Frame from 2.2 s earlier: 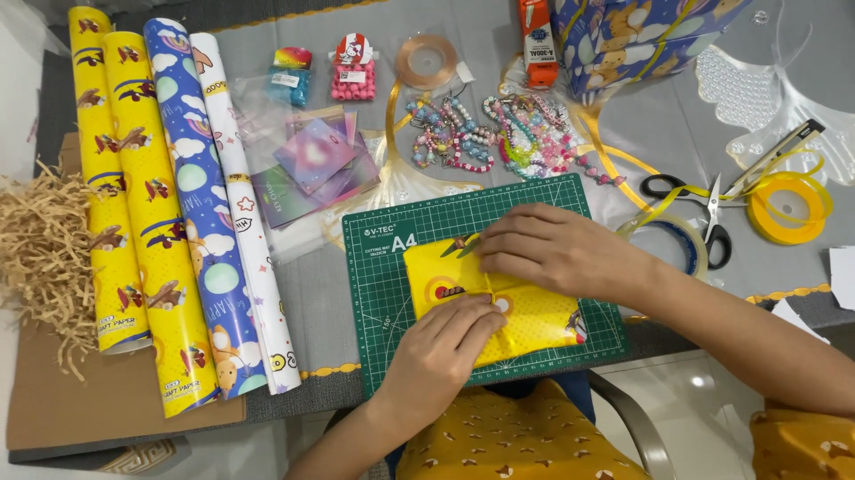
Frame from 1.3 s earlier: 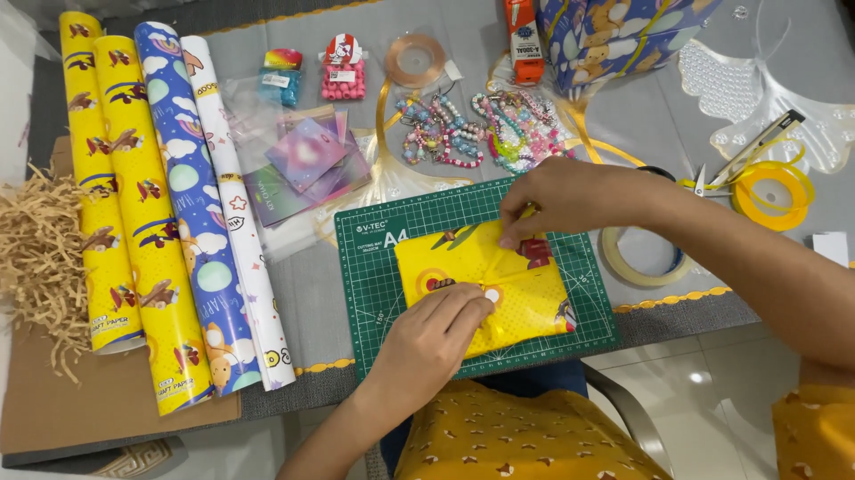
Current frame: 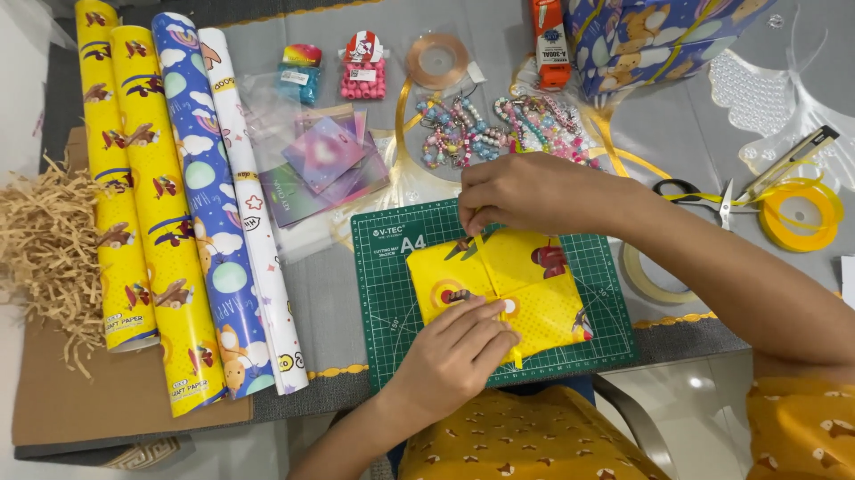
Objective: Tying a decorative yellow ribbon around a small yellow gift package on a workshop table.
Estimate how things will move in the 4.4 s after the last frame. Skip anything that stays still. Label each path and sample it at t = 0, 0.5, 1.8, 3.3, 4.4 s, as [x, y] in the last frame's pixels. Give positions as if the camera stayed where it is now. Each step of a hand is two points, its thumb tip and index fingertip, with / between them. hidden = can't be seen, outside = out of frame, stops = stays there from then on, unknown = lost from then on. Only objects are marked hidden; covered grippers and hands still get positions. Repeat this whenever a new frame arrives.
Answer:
small yellow wrapped gift package: [500, 296] [497, 294] [505, 302] [465, 314] [462, 269]
length of yellow ribbon: [496, 293] [495, 293] [500, 299] [437, 317] [447, 279]
left hand: [513, 341]/[514, 335] [505, 346]/[510, 335] [493, 361]/[513, 339] [434, 365]/[437, 361] [455, 330]/[457, 326]
right hand: [476, 228]/[476, 229] [480, 235]/[471, 232] [503, 238]/[492, 234] [451, 241]/[441, 239] [510, 333]/[517, 322]

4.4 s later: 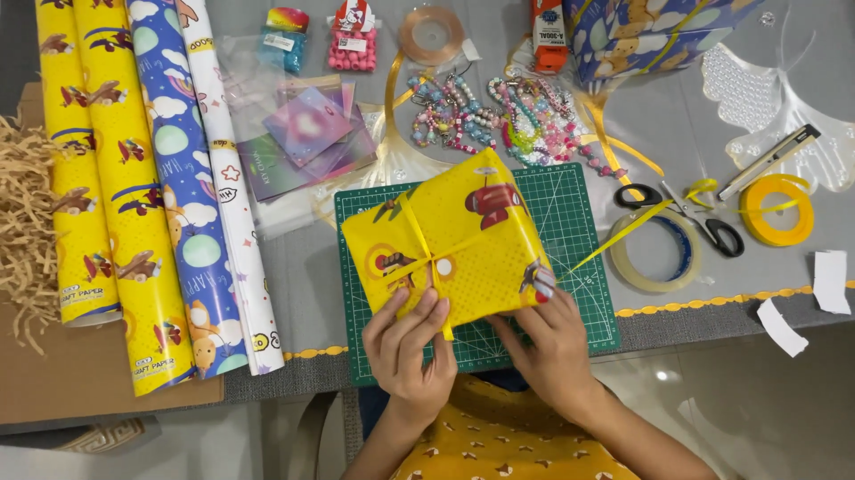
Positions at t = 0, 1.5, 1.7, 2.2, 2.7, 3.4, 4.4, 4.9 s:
small yellow wrapped gift package: [448, 249] [476, 268] [475, 271] [479, 279] [486, 280] [498, 292] [486, 294] [492, 295]
length of yellow ribbon: [432, 259] [482, 275] [485, 276] [493, 283] [492, 271] [508, 275] stops
left hand: [439, 311]/[441, 306] [498, 332]/[497, 313] [498, 343]/[501, 319] [534, 327]/[517, 327] [498, 258]/[490, 267] [511, 286]/[506, 281] [498, 280]/[503, 282] [505, 284]/[508, 286]
right hand: [494, 317]/[501, 306] [533, 300]/[517, 301] [511, 307]/[509, 295] [527, 297]/[523, 293] [530, 291]/[518, 289] [536, 273]/[520, 273] [504, 266]/[509, 249] [519, 259]/[524, 262]

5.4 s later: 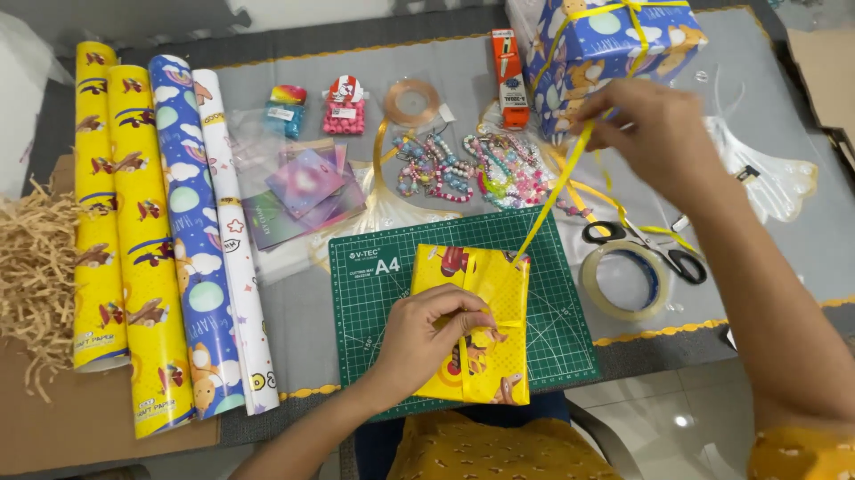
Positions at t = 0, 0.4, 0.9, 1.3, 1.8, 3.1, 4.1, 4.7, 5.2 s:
length of yellow ribbon: [505, 287] [480, 301] [485, 301] [475, 311] [484, 306] [471, 295] [491, 297] [498, 292] [497, 299]
left hand: [486, 316]/[490, 318] [482, 309]/[485, 311] [484, 303]/[488, 296] [460, 336]/[431, 294] [474, 324]/[467, 303] [462, 309]/[465, 305] [475, 305]/[482, 295] [469, 301]/[478, 288] [478, 296]/[486, 283]
right hand: [601, 140]/[581, 125] [494, 319]/[492, 301] [484, 318]/[480, 311] [487, 311]/[485, 304] [495, 306]/[493, 298] [489, 301]/[482, 293] [505, 306]/[501, 302] [531, 291]/[522, 288] [523, 297]/[516, 294]

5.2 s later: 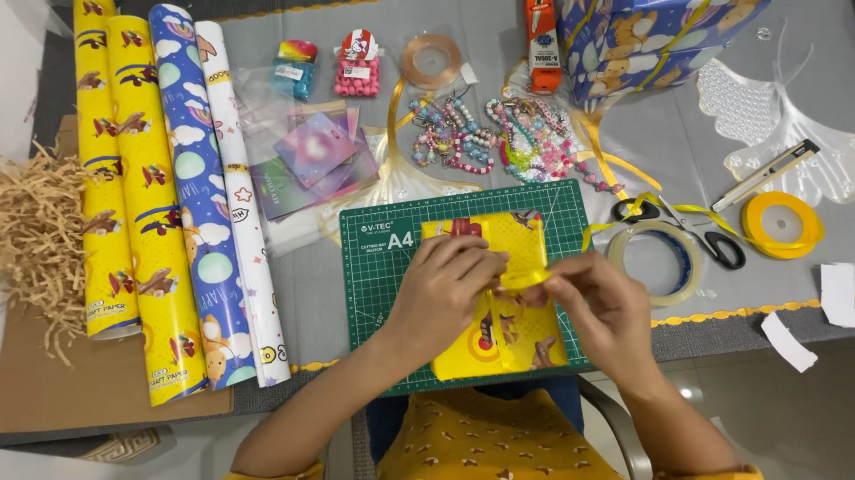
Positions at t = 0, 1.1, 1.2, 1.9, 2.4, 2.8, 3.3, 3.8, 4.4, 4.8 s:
length of yellow ribbon: [514, 281] [496, 316] [497, 322] [458, 276] [501, 273] [497, 271] [497, 270] [497, 274] stops
black-handled scissors: [677, 221] [677, 221] [677, 221] [677, 221] [677, 221] [677, 221] [677, 221] [677, 221] [675, 224] [701, 202]
left hand: [494, 277]/[502, 263] [489, 276]/[492, 271] [491, 276]/[492, 271] [491, 279]/[488, 271] [500, 280]/[502, 271] [494, 279]/[490, 271] [493, 276]/[490, 269] [487, 275]/[487, 270] stops
right hand: [544, 282]/[536, 278] [431, 256]/[421, 240] [429, 260]/[415, 250] [420, 264]/[408, 245] [519, 281]/[519, 262] [511, 267]/[515, 253] [511, 276]/[511, 262] [547, 258]/[543, 245] [724, 254]/[730, 248] [777, 203]/[773, 204]

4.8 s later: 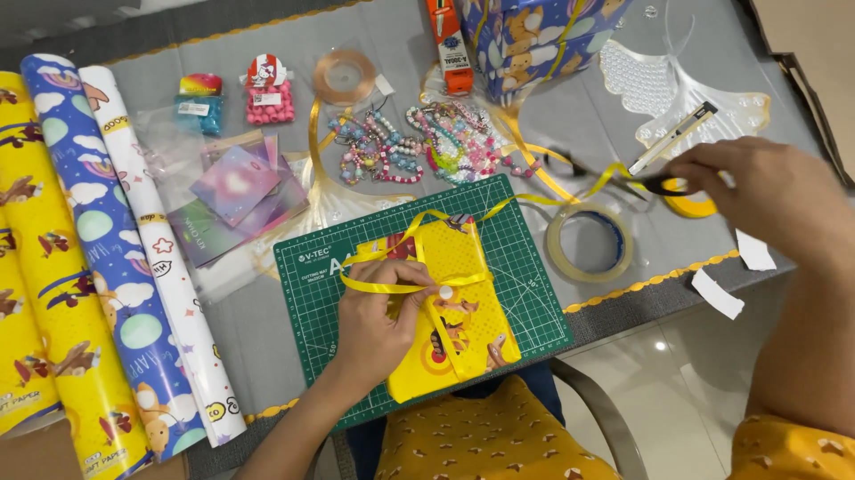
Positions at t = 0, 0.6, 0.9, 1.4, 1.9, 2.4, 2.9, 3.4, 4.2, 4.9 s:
length of yellow ribbon: [436, 285] [435, 289] [435, 290] [434, 289] [432, 289] [431, 287] [430, 281] [435, 285] [420, 296] [420, 295]
black-handled scissors: [617, 179] [543, 280] [533, 284] [524, 279] [532, 227] stops
left hand: [428, 288]/[424, 284] [429, 292]/[422, 284] [429, 292]/[424, 285] [429, 294]/[420, 286] [428, 294]/[419, 287] [427, 288]/[424, 285] [426, 290]/[423, 285] [427, 289]/[424, 283] [415, 282]/[415, 275] [403, 293]/[405, 286]
right hand: [682, 170]/[679, 170] [602, 272]/[590, 265] [609, 278]/[548, 262] [570, 270]/[523, 270] [571, 238]/[541, 221] [444, 300]/[437, 271] [442, 274]/[432, 271] [443, 299]/[440, 277] [447, 325]/[437, 318] [431, 307]/[425, 313]

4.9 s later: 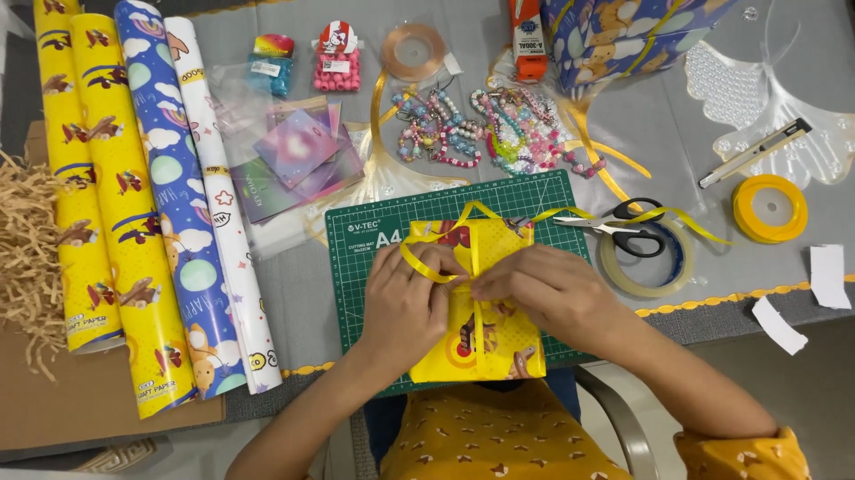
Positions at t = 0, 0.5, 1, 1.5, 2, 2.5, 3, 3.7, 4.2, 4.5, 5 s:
small yellow wrapped gift package: [476, 300] [470, 302] [466, 290] [460, 286] [479, 307] [478, 311] [472, 312] [461, 299] [451, 287] stops
length of yellow ribbon: [472, 280] [462, 282] [461, 273] [460, 269] [449, 255] [464, 250] [462, 289] [461, 282] [458, 289] [464, 289] [457, 295]
left hand: [453, 276]/[455, 269] [457, 276]/[453, 272] [449, 260]/[446, 261] [460, 262]/[460, 265] [482, 283]/[479, 274] [476, 288]/[468, 270] [457, 304]/[461, 294] [441, 279]/[452, 284] [441, 286]/[454, 286] stops
right hand: [485, 293]/[479, 298] [476, 310]/[453, 309] [459, 333]/[458, 327] [444, 325]/[441, 316] [443, 312]/[441, 315] [456, 301]/[461, 308] [471, 283]/[458, 279] [511, 257]/[519, 261] [530, 277]/[539, 263] [551, 251]/[530, 248] [441, 358]/[448, 328]

